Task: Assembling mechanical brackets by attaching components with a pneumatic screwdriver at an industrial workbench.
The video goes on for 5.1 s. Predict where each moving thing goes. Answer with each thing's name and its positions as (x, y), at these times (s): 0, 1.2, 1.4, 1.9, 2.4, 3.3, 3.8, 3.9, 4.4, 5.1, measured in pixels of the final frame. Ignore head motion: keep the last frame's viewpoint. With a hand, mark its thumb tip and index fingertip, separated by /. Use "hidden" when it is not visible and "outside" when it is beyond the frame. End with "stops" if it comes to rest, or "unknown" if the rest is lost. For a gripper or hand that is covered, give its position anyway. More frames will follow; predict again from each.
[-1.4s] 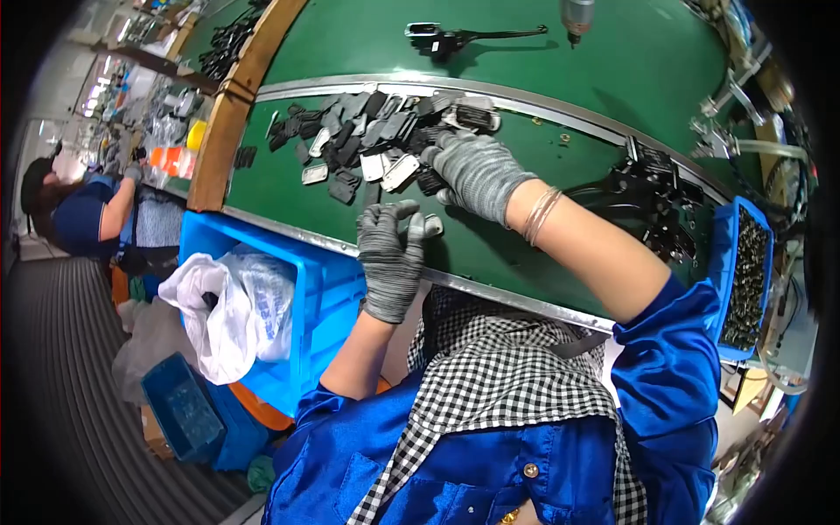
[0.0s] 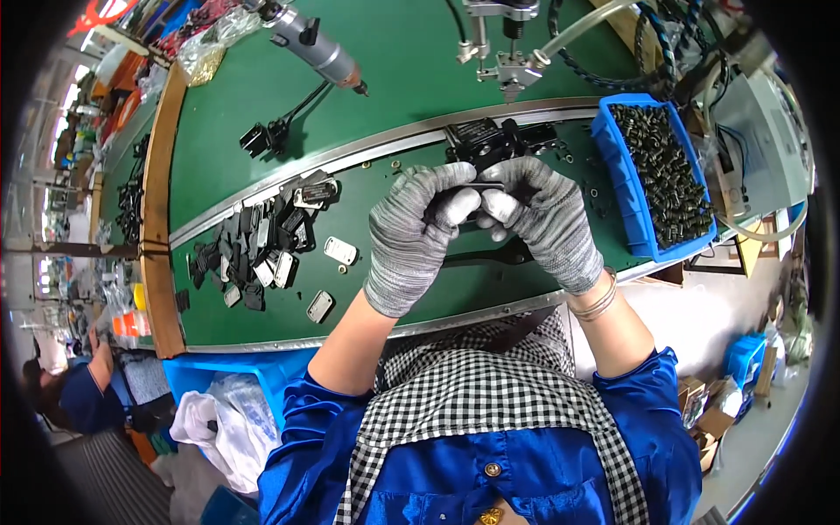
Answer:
black rectangular reservoir cover: (478, 186) (541, 130) (533, 131) (537, 128) hidden hidden hidden hidden hidden hidden
black reservoir cover with silver underside: (340, 249) (340, 249) (340, 249) (340, 249) (344, 244) (327, 264) (335, 239) (332, 242) stops
black rubber gasket: hidden hidden hidden hidden hidden (273, 270) (326, 243) (326, 243) (330, 241) (333, 240)
left hand: (470, 194)/(460, 169) (478, 202)/(476, 181) (473, 214)/(470, 197) (477, 214)/(471, 198) (308, 297)/(295, 289) (271, 283)/(268, 267) (328, 249)/(317, 226) (330, 252)/(318, 228) (327, 247)/(326, 231) (330, 251)/(328, 237)
right hand: (491, 197)/(484, 187) (557, 112)/(556, 111) (540, 116)/(547, 114) (545, 112)/(544, 99) (348, 244)/(348, 226) (335, 254)/(326, 240) (348, 202)/(341, 217) (340, 205)/(331, 222) (335, 236)/(326, 225) (342, 242)/(333, 231)

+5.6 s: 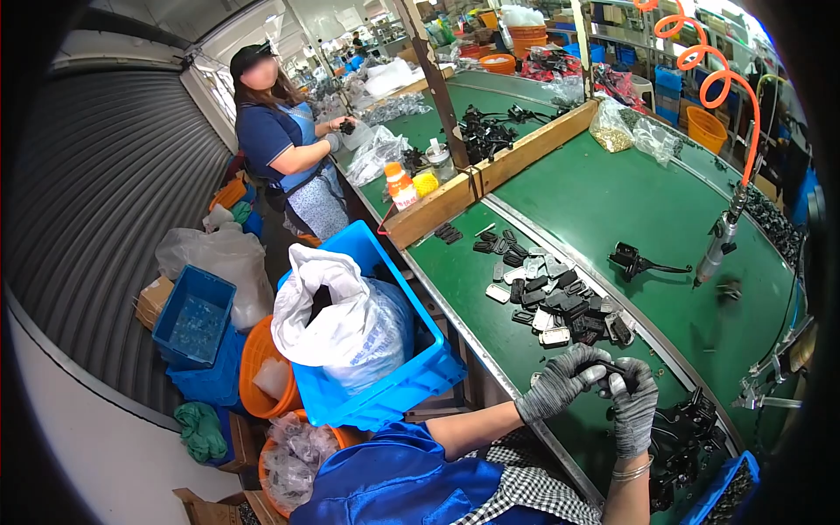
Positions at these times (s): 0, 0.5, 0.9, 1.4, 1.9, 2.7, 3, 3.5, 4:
black reservoir cover with silver underside: (612, 369) (631, 374) (634, 384) (660, 419) (696, 443) (697, 471) (694, 464) (689, 463) hidden
left hand: (600, 370)/(606, 357) (591, 345)/(598, 331) (619, 367)/(625, 359) (656, 406)/(664, 394) (692, 425)/(695, 424) (657, 459)/(669, 450) (655, 457)/(666, 450) (653, 459)/(663, 452) (633, 441)/(645, 432)
right hand: (613, 375)/(619, 363) (630, 379)/(636, 371) (628, 393)/(640, 378) (672, 421)/(678, 411) (709, 450)/(707, 436) (705, 474)/(705, 471) (699, 469)/(704, 464) (694, 471)/(700, 466) (671, 396)/(680, 382)

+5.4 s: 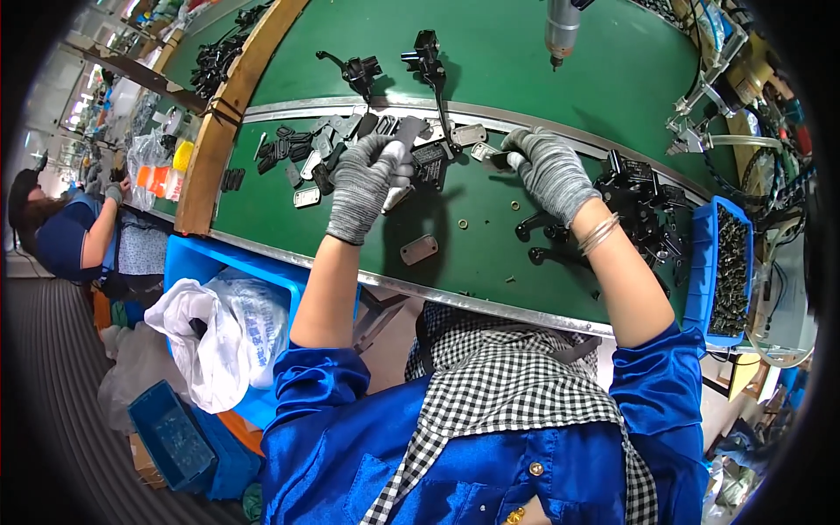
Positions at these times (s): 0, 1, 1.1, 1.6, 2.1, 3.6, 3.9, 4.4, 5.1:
yellow pneumatic screwdriver: (738, 76) (738, 76) (738, 76) (738, 76) (738, 76) (738, 76) (739, 102) (738, 137) (756, 248)
black brake lever assembly: (648, 273) (648, 273) (648, 273) (648, 273) (648, 273) (616, 277) (603, 283) (624, 274) (612, 271)
black reservoir cover with silver underside: (488, 155) (464, 156) (492, 135) (612, 180) (691, 228) (695, 295) (690, 296) (698, 291) (680, 293)
black rubber gasket: (409, 131) (469, 125) (456, 112) (547, 169) (606, 211) hidden hidden hidden hidden
left hand: (398, 145)/(399, 146) (465, 139)/(466, 131) (448, 129)/(446, 125) (526, 175)/(523, 156) (604, 214)/(606, 204) (598, 295)/(609, 254) (589, 303)/(596, 261) (642, 302)/(644, 250) (631, 295)/(631, 255)
right hand: (514, 159)/(517, 146) (470, 146)/(461, 142) (486, 136)/(478, 130) (570, 180)/(579, 159) (620, 213)/(623, 197) (661, 284)/(666, 276) (648, 284)/(654, 273) unknown

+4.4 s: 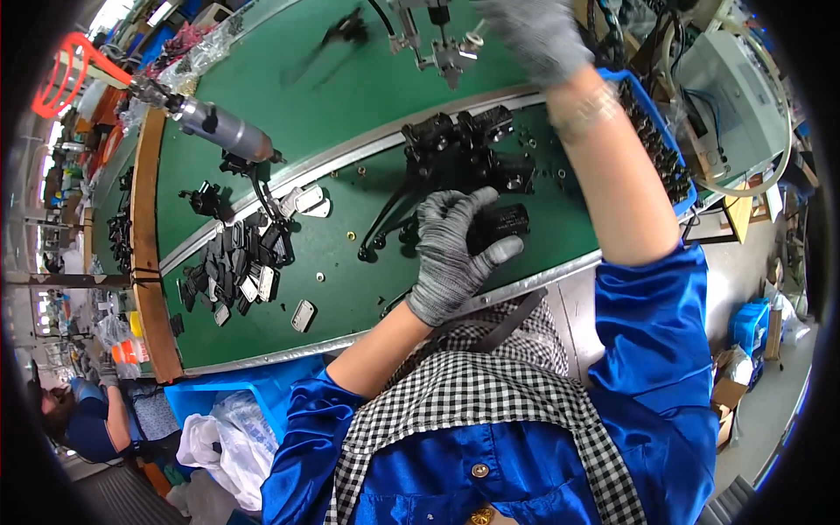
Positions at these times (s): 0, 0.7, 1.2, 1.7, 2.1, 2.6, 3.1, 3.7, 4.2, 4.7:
yellow pneumatic screwdriver: (438, 16) (518, 112) (527, 122) (505, 112) (533, 121) (533, 154) (515, 146) (594, 93) (511, 78) hidden
black brake lever assembly: (486, 228) (481, 233) (483, 238) (486, 239) (486, 237) (488, 233) (490, 236) (529, 237) stops
black brake lever assembly: (493, 176) (493, 176) (493, 176) (493, 176) (493, 176) (493, 176) (493, 176) (493, 176) (493, 176) (458, 221)
black reservoir cover with silver underside: (513, 164) hidden hidden hidden hidden hidden hidden hidden hidden (471, 213)
black reservoir cover with silver underside: (507, 218) (499, 230) (506, 239) (511, 242) (509, 238) (506, 232) (506, 234) (547, 233) (564, 216) hidden
left hand: (516, 245)/(484, 194) (506, 243)/(484, 205) (505, 243)/(487, 212) (505, 240)/(488, 206) (505, 237)/(484, 199) (517, 233)/(492, 195) (516, 234)/(491, 199) (521, 225)/(499, 191) (428, 248)/(413, 221) (488, 232)/(464, 195)
right hand: outside (474, 15)/outside (508, 71)/(493, 34) (483, 95)/(480, 68) (500, 82)/(498, 49) (556, 38)/outside (466, 113)/(470, 48) outside outside unknown

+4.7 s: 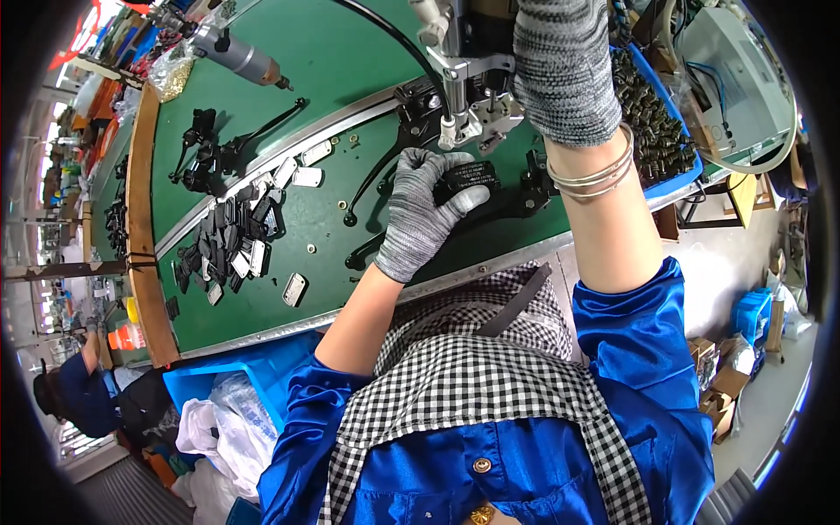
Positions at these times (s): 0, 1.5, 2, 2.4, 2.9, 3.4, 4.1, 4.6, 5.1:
yellow pneumatic screwdriver: hidden hidden (487, 65) outside (476, 10) outside (497, 10) outside (462, 29)
black brake lever assembly: (455, 186) (474, 176) (474, 180) (507, 161) stops
black brake lever assembly: (473, 100) (473, 100) (473, 100) (473, 100) (469, 124) (468, 149) (470, 151) (467, 149) (471, 154)
black reservoir cover with silver underside: (469, 175) (488, 162) (490, 164) (527, 140) (530, 141) (530, 141) (530, 141) (530, 141) hidden
left hand: (488, 200)/(463, 162) (509, 179)/(479, 144) (509, 178)/(480, 142) (506, 157)/(478, 126) (420, 189)/(408, 169) (497, 158)/(462, 122) (491, 154)/(463, 131) (490, 158)/(463, 127) (491, 161)/(465, 125)

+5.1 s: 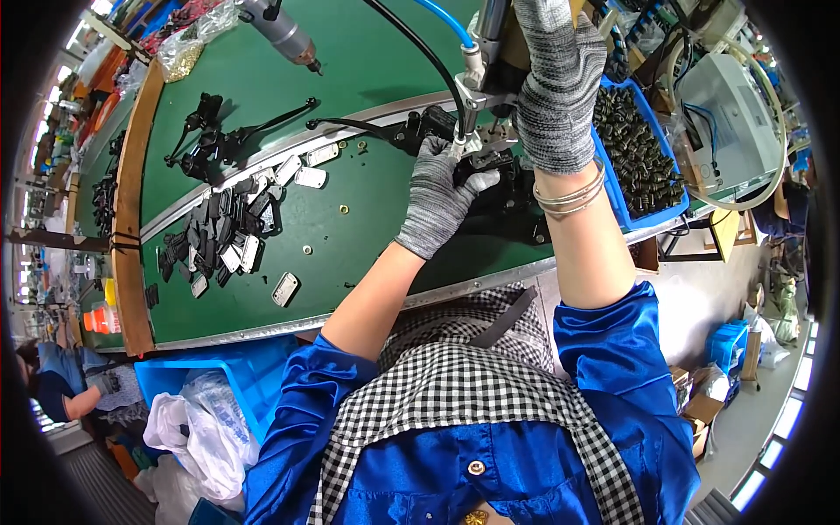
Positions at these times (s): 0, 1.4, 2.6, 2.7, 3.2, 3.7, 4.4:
yellow pneumatic screwdriver: (509, 55) outside outside outside outside outside (430, 9)
black brake lever assembly: (423, 130) (420, 137) (439, 135) (425, 136) (427, 142) (429, 142) (437, 140)
left hand: (495, 181)/(474, 143) (410, 159)/(403, 108) (451, 146)/(434, 117) (446, 146)/(427, 118) (446, 155)/(430, 127) (447, 155)/(429, 127) (456, 158)/(430, 126)

